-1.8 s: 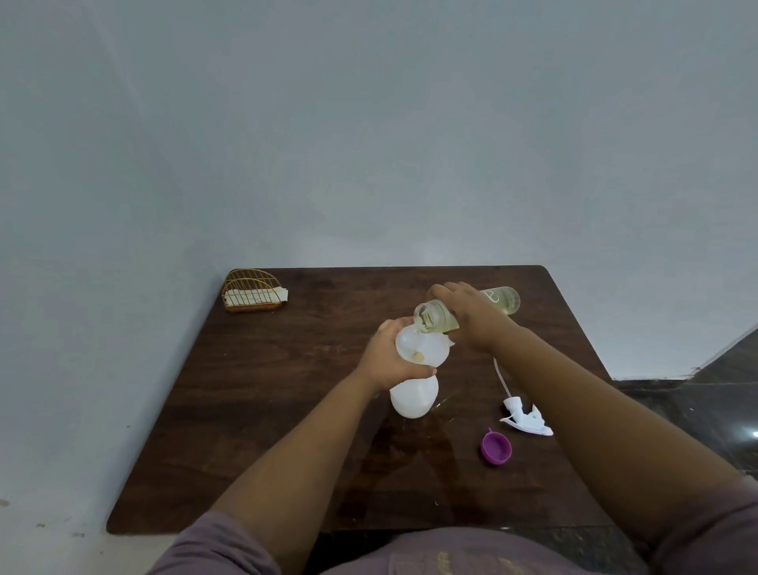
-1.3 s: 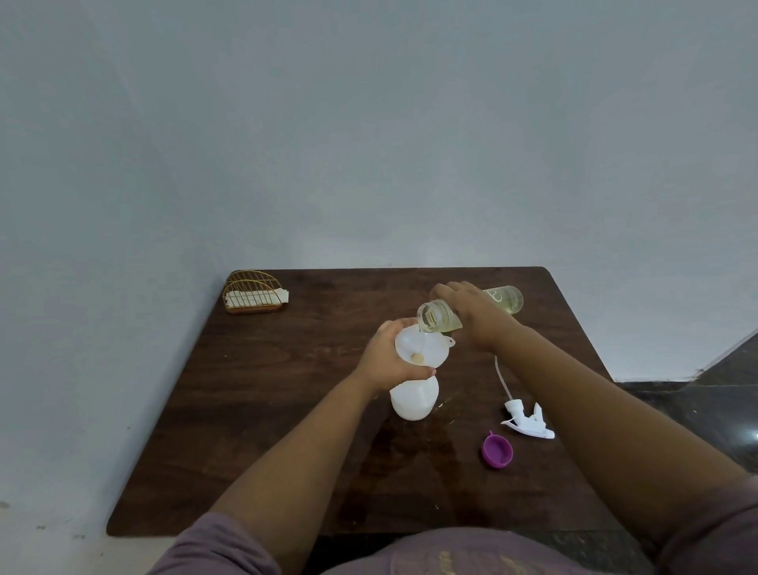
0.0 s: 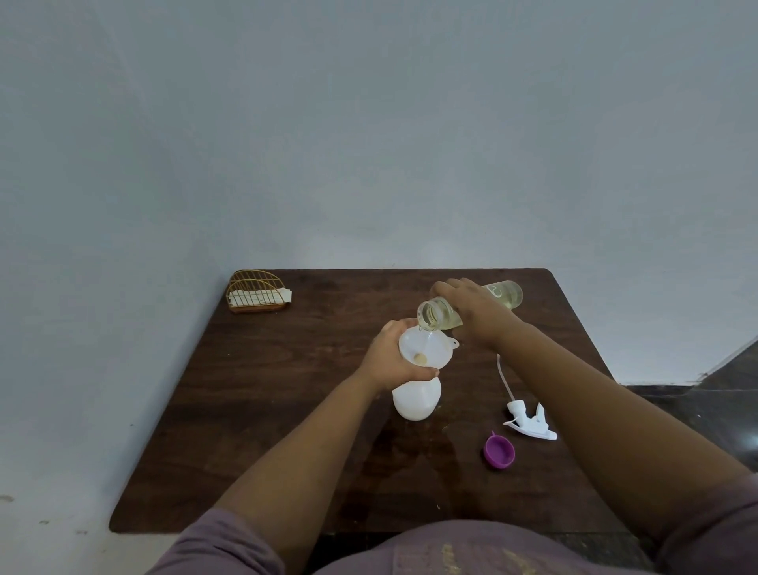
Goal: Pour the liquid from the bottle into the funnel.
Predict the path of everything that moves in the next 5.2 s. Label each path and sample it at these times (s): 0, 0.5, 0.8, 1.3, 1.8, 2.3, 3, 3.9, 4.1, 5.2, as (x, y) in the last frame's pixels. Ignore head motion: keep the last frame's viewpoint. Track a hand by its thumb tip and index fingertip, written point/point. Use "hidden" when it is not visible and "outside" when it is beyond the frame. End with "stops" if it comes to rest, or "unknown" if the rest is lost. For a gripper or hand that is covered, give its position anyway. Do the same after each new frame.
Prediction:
right hand: (445, 333)/(433, 299) (448, 335)/(435, 301) (446, 333)/(434, 303) (447, 331)/(433, 302) (447, 331)/(432, 302) (448, 333)/(433, 304) (448, 337)/(435, 307) (450, 335)/(435, 305) (449, 333)/(435, 305) (457, 316)/(440, 295)

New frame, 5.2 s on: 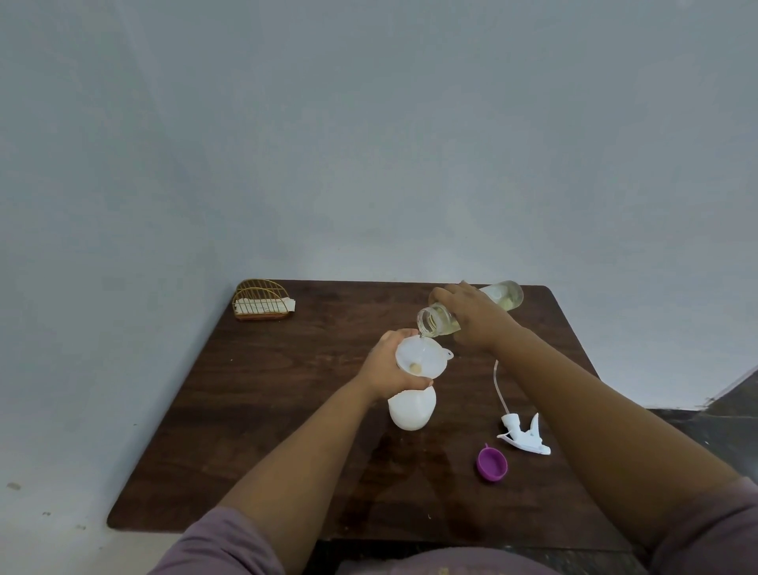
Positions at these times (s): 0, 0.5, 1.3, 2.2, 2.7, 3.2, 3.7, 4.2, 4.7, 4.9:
clear plastic bottle: (470, 308) (468, 310) (468, 315) (469, 317) (471, 318) (474, 323) (474, 324) (474, 320) stops
right hand: (451, 327)/(435, 306) (449, 331)/(432, 310) (449, 340)/(432, 316) (446, 347)/(432, 316) (449, 347)/(435, 316) (455, 347)/(438, 317) (455, 348)/(438, 319) (457, 340)/(439, 311) stops

